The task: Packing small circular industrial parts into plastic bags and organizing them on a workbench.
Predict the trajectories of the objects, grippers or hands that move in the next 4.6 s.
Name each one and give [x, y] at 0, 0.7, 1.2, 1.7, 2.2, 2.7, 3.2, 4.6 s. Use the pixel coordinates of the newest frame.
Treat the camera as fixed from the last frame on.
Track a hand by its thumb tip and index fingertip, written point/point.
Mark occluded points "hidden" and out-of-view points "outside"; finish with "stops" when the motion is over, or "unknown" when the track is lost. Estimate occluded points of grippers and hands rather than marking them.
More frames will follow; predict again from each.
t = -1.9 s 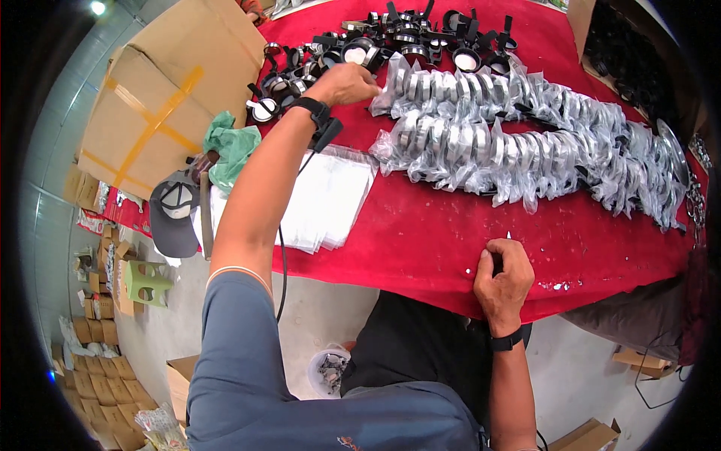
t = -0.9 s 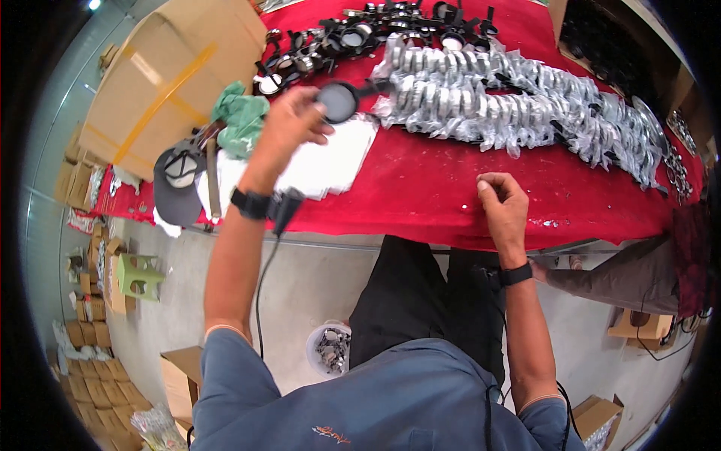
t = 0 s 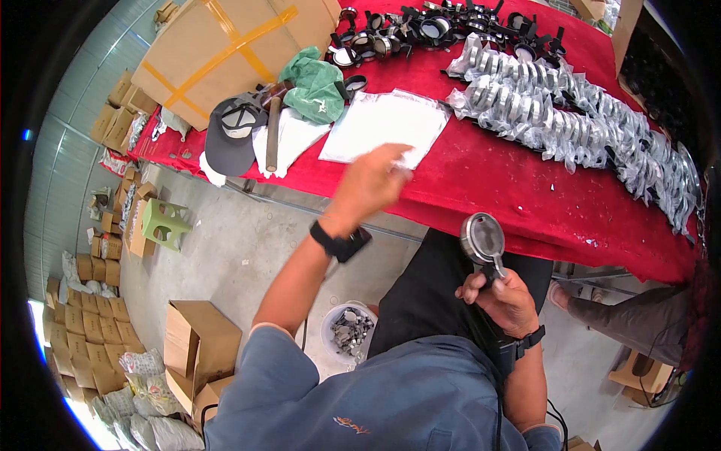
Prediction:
round steel lid with black handle: [482, 238] [533, 227] [559, 180] [576, 191] [579, 193] [577, 196] [549, 200] [587, 223]
small clear plastic bag: [383, 126] [385, 99] [481, 157] [489, 175] [487, 183] [489, 191] [486, 201] [522, 171]
left hand: [404, 176]/[411, 150] [367, 120]/[364, 113] [453, 180]/[448, 175] [437, 170]/[435, 169] [431, 170]/[439, 173] [447, 177]/[432, 154] [497, 234]/[497, 217] [508, 178]/[503, 182]
right hand: [502, 285]/[476, 283] [518, 287]/[494, 276] [518, 179]/[490, 178] [520, 195]/[519, 202] [520, 202]/[522, 209] [516, 205]/[522, 213] [511, 219]/[507, 230] [543, 270]/[570, 282]

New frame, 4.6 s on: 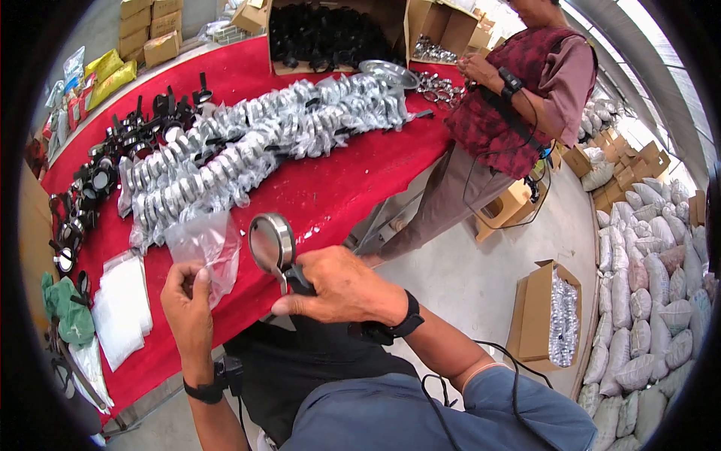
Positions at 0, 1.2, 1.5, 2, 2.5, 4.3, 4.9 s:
round steel lid with black handle: [272, 242] [249, 255] [258, 244] [235, 267] [206, 283] hidden hidden
small clear plastic bag: [206, 250] [239, 263] [259, 252] [244, 279] [212, 290] hidden hidden
round steel lid with black handle: [82, 284] [82, 284] [82, 284] [82, 284] [82, 284] hidden [148, 263]
left hand: [201, 268]/[202, 273] [269, 302]/[263, 295] [273, 306]/[269, 295] [260, 308]/[241, 278] [238, 327]/[225, 298] [94, 277]/[94, 275] [134, 273]/[146, 268]
right hand: [282, 307]/[321, 284] [254, 297]/[252, 282] [260, 292]/[255, 271] [240, 318]/[232, 279] [227, 328]/[214, 308] [258, 248]/[256, 244] [210, 330]/[193, 275]

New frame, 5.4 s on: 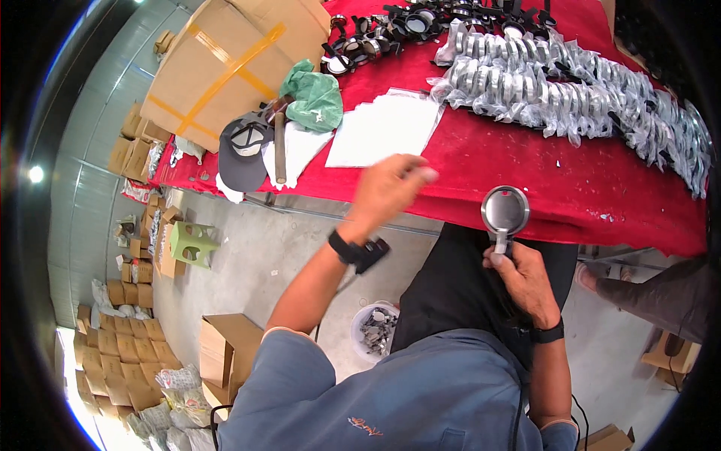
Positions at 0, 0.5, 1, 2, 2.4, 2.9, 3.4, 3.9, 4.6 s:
round steel lid with black handle: [505, 211] [515, 213] [513, 208] [529, 196] [558, 149] [563, 164] [573, 173] [540, 234] [527, 227]
small clear plastic bag: [381, 132] [373, 129] [357, 101] [333, 73] [477, 141] [513, 214] [501, 202] [513, 208] [523, 214]
left hand: [431, 173]/[421, 167] [346, 127]/[344, 128] [328, 100]/[326, 101] [303, 62]/[308, 67] [431, 136]/[429, 135] [490, 216]/[479, 189] [471, 185]/[471, 188] [489, 190]/[485, 192] [513, 234]/[512, 235]
right hand: [494, 255]/[489, 256] [500, 255]/[495, 259] [498, 251]/[492, 255] [511, 241]/[500, 243] [531, 171]/[507, 171] [510, 206]/[515, 204] [523, 207]/[526, 212] [548, 279]/[536, 297] [500, 257]/[499, 271]

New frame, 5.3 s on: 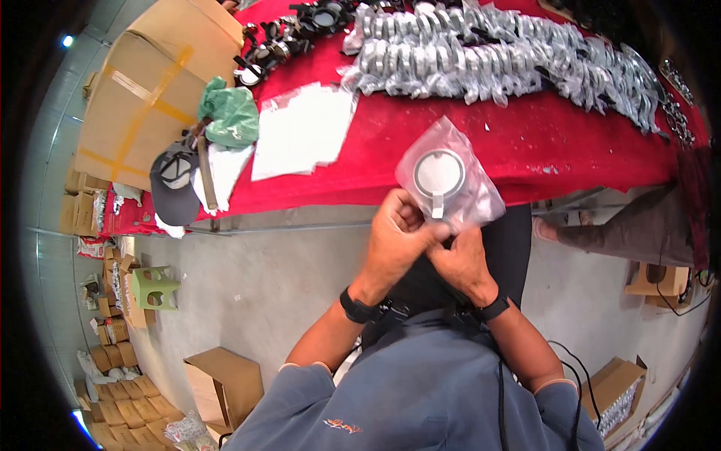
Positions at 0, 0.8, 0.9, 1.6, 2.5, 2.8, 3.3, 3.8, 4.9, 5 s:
round steel lid with black handle: [438, 175] [346, 22] [349, 25] [361, 30] [356, 30] [356, 30] [356, 30] [356, 30] hidden hidden
small clear plastic bag: [448, 177] [343, 22] [346, 25] [360, 30] [355, 31] [355, 31] [355, 31] [355, 31] hidden hidden
round steel lid with black handle: hidden hidden hidden hidden [317, 23] [293, 12] [404, 105] [479, 133] [431, 142] [421, 148]
small clear plastic bag: hidden hidden hidden hidden hidden hidden hidden [299, 130] [327, 138] [345, 151]
left hand: [442, 223]/[422, 202] [325, 50]/[329, 44] [327, 48]/[332, 43] [342, 51]/[352, 48] [330, 31]/[331, 28] [301, 7]/[304, 11] [386, 132]/[382, 122] [441, 204]/[440, 189] [328, 166]/[321, 162] [347, 181]/[339, 178]
right hand: [425, 233]/[423, 216] [464, 153]/[467, 150] [462, 154]/[466, 151] [464, 152]/[468, 148] [462, 150]/[465, 148] [461, 147]/[465, 147] [409, 146]/[381, 164] [492, 178]/[452, 164] [437, 161]/[415, 177] [426, 165]/[402, 185]

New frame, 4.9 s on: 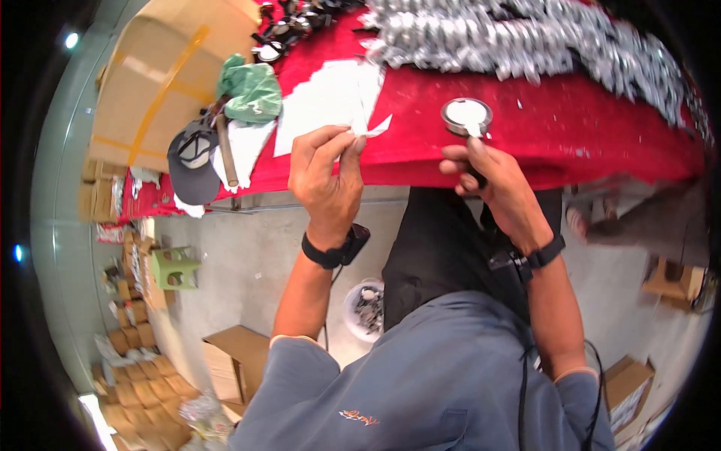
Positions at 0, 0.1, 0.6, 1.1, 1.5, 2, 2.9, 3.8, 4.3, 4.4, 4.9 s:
round steel lid with black handle: [466, 116] [457, 122] [503, 126] [528, 112] [521, 117] [521, 118] [561, 126] [502, 144] [498, 139] [507, 134] [462, 121]
small clear plastic bag: [358, 107] [380, 121] [436, 148] [477, 139] [480, 158] [465, 174] [489, 158] [492, 139] [499, 144] [506, 144] [464, 140]
left hand: [359, 137]/[351, 133] [379, 154]/[371, 149] [406, 188]/[406, 183] [472, 161]/[460, 147] [476, 192]/[470, 172] [447, 165]/[447, 173] [461, 133]/[458, 133] [503, 179]/[508, 165] [502, 201]/[516, 189] [501, 208]/[518, 180] [471, 191]/[461, 153]
right hand: [474, 137]/[449, 153] [463, 140]/[435, 161] [475, 161]/[469, 154] [489, 160]/[492, 149] [479, 169]/[480, 164] [480, 171]/[482, 169] [527, 166]/[527, 164] [490, 212]/[500, 218] [481, 195]/[485, 185] [484, 192]/[488, 182] [454, 196]/[444, 167]

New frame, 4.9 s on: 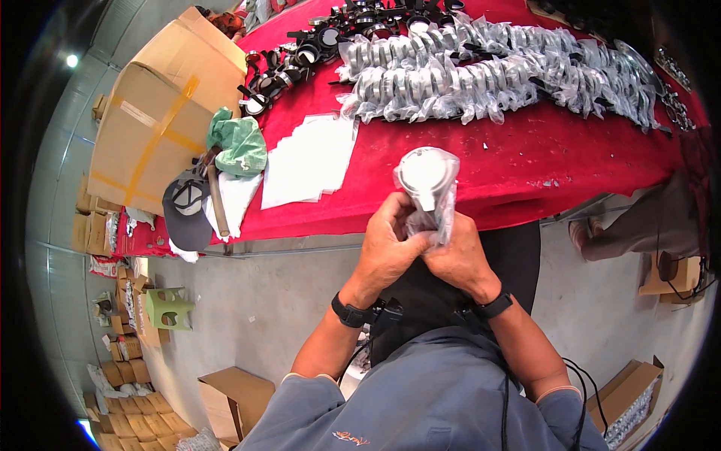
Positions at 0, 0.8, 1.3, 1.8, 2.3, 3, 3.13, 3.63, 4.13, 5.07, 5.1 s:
round steel lid with black handle: [426, 173] [356, 87] [348, 90] [349, 92] [355, 98] stops
small clear plastic bag: [428, 189] [356, 92] [348, 94] [349, 95] [351, 104] stops
stack of clear plastic bags: [310, 159] [310, 159] [310, 159] [310, 159] [315, 158] [287, 161] [298, 169] stops
round steel lid with black handle: hidden hidden hidden hidden hidden hidden hidden [292, 70] [251, 66] [458, 194] [456, 194]
left hand: [439, 236]/[428, 201] [343, 101]/[349, 87] [335, 112]/[334, 94] [356, 107]/[341, 98] [351, 130]/[316, 110] [293, 165]/[295, 139] [291, 132]/[286, 113] [307, 73]/[300, 80] [260, 63]/[264, 60] [286, 179]/[276, 171] [284, 178]/[274, 170]
right hand: [424, 241]/[413, 216] [476, 163]/[479, 159] [473, 166]/[476, 161] [475, 167]/[477, 161] [474, 164]/[476, 159] [480, 167]/[482, 163] [479, 166]/[480, 162] [475, 168]/[476, 163] [476, 166]/[479, 163] [448, 239]/[438, 238] [447, 240]/[437, 240]

